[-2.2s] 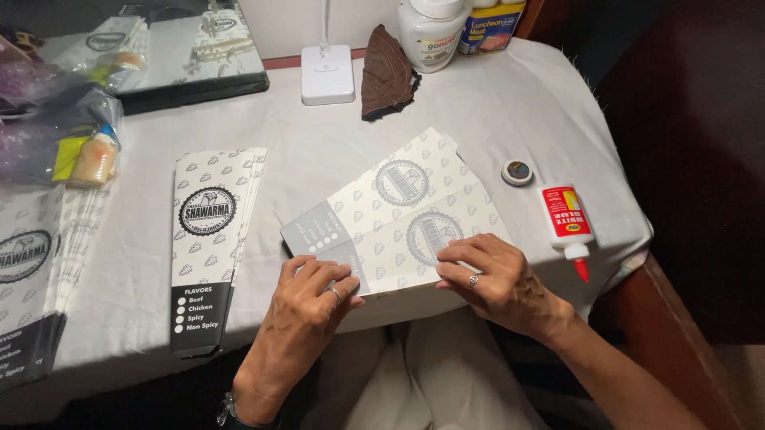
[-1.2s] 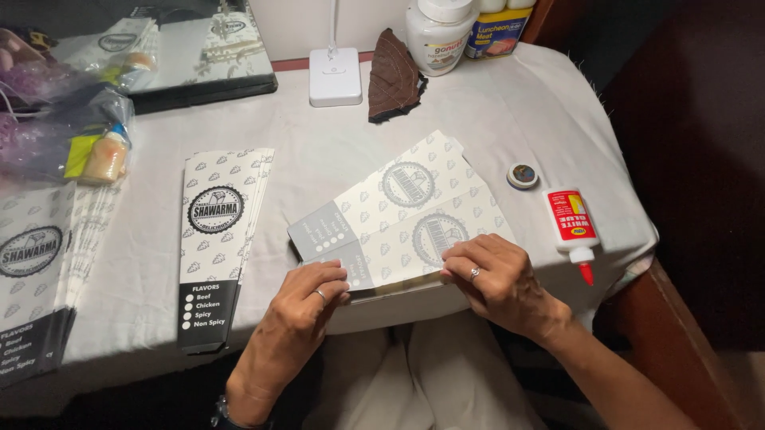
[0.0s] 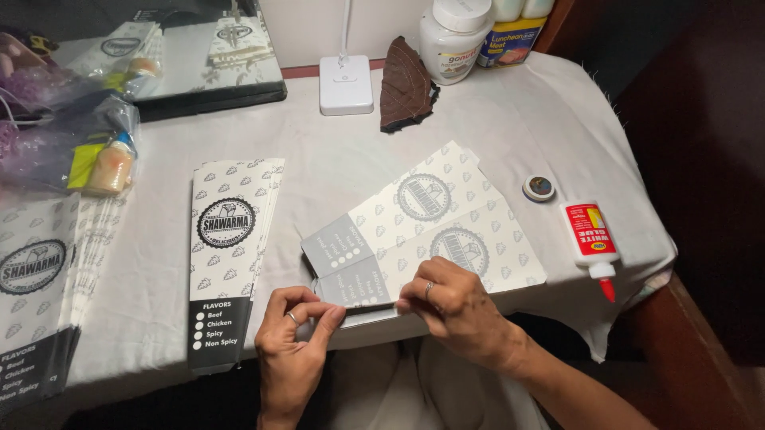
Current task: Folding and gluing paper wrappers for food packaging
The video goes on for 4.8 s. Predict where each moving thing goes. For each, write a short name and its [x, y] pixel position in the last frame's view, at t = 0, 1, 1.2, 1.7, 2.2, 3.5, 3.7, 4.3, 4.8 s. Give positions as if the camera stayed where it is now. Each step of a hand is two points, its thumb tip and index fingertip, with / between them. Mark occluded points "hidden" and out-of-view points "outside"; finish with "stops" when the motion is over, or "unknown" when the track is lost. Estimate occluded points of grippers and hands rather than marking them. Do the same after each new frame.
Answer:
small round jar with dark lid: [539, 188] [539, 188] [539, 188] [539, 188] [539, 188] [539, 188] [540, 185] [539, 269] [537, 270]
left hand: [339, 308]/[336, 310] [354, 326]/[363, 301] [364, 322]/[369, 299] [373, 326]/[406, 299] [354, 312]/[434, 296] [349, 309]/[427, 290] [348, 313]/[428, 290] [359, 316]/[430, 292] [377, 321]/[435, 287]
right hand: [398, 297]/[406, 301] [398, 302]/[405, 297] [412, 294]/[426, 291] [432, 297]/[444, 292] [465, 285]/[475, 286] [542, 209]/[547, 200] [527, 196]/[534, 187] [539, 293]/[531, 273] [534, 288]/[529, 268]

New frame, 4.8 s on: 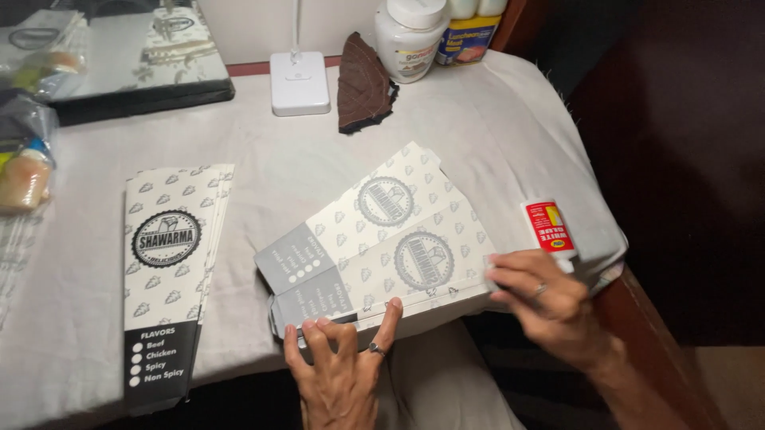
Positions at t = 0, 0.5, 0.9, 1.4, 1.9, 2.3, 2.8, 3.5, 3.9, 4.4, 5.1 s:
shawarma paper wrapper: [385, 241] [382, 246] [379, 249] [381, 248] [383, 247] [383, 247] [383, 244] [381, 245] [382, 244] [380, 235] [367, 251]
small round jar with dark lid: [496, 276] [416, 318] [384, 321] [339, 328] [232, 349] [239, 326] [234, 314] stops
left hand: [338, 337]/[396, 298] [336, 349]/[353, 319] [373, 347]/[348, 320] [380, 327]/[348, 312] [261, 335]/[247, 329] [268, 317]/[254, 305] [311, 326]/[311, 323] [304, 303]/[311, 305] [374, 351]/[360, 335] [389, 329]/[361, 296] [389, 329]/[362, 296]
right hand: [494, 293]/[489, 274] [420, 326]/[409, 310] [379, 347]/[375, 289] [422, 318]/[410, 307] [418, 313]/[412, 306] [416, 315]/[410, 307] [416, 309]/[409, 304] [405, 303]/[411, 299] [401, 297]/[417, 302] [396, 260]/[399, 276] [373, 267]/[363, 264]

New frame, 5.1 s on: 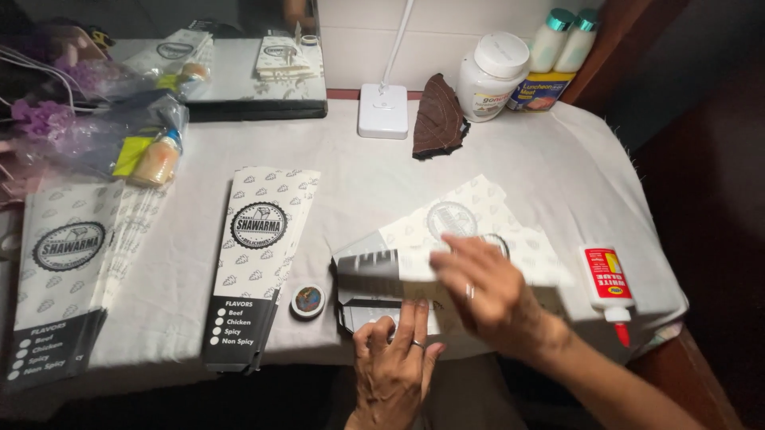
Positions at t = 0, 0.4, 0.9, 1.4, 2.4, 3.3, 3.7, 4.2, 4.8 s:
shawarma paper wrapper: [442, 260] [451, 274] [454, 272] [457, 273] [449, 277] [435, 272] [444, 265] [448, 277] [446, 274]
small round jar with dark lid: [307, 301] [307, 301] [307, 301] [307, 301] [307, 301] [396, 266] [352, 270] [520, 243] [444, 247]
left hand: [443, 339]/[423, 303] [379, 335]/[400, 307] [382, 300]/[391, 294] [380, 302]/[393, 290] [404, 313]/[422, 297] [422, 345]/[449, 300] [429, 344]/[453, 294] [403, 332]/[447, 301] [405, 327]/[445, 296]
right hand: [447, 275]/[436, 272] [447, 305]/[444, 301] [465, 308]/[466, 304] [525, 311]/[524, 303] [535, 306]/[497, 306] [402, 280]/[390, 269] [364, 281]/[343, 270] [528, 262]/[514, 244] [446, 262]/[436, 252]

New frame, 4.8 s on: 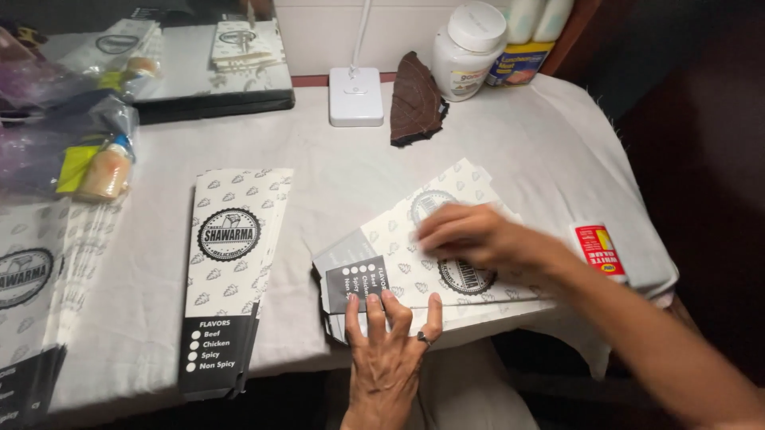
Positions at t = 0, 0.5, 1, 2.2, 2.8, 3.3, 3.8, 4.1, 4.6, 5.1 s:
shawarma paper wrapper: [435, 274] [436, 278] [436, 276] [434, 271] [214, 267] [225, 267] stops
small round jar with dark lid: [430, 245] [435, 289] [453, 269] hidden [562, 221] stops
left hand: [396, 331]/[436, 296] [394, 336]/[432, 299] [399, 333]/[435, 298] [380, 284]/[412, 259] [218, 293]/[194, 299] [248, 321]/[206, 299] [350, 352]/[328, 289] [347, 350]/[330, 292] [359, 351]/[345, 324] [357, 349]/[344, 323]
right hand: [435, 260]/[423, 250] [438, 304]/[425, 293] [458, 281]/[443, 267] [533, 256]/[529, 239] [500, 321]/[500, 307] [499, 323]/[502, 310] [522, 320]/[534, 259] [523, 320]/[535, 270] [504, 319]/[513, 283] [438, 333]/[441, 326]

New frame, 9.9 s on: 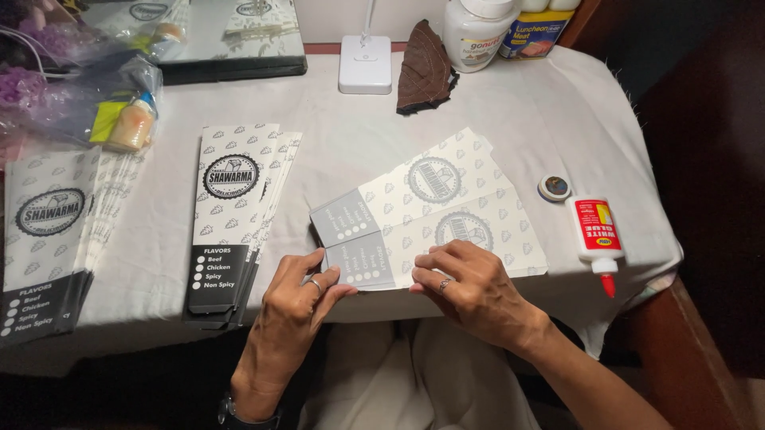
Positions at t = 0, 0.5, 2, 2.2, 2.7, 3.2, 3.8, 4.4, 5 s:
left hand: [351, 291]/[337, 269] [352, 294]/[337, 270] [355, 297]/[334, 272] [355, 300]/[335, 270] [355, 293]/[335, 270] [356, 288]/[337, 271] [362, 290]/[346, 275] [365, 287]/[355, 280] [360, 280]/[354, 280]
right hand: [409, 281]/[419, 278] [410, 283]/[419, 276] [399, 284]/[417, 276] [400, 283]/[417, 276] [399, 281]/[416, 275] [398, 283]/[418, 279] [400, 271]/[414, 278] [415, 262]/[418, 278] [418, 262]/[412, 275]

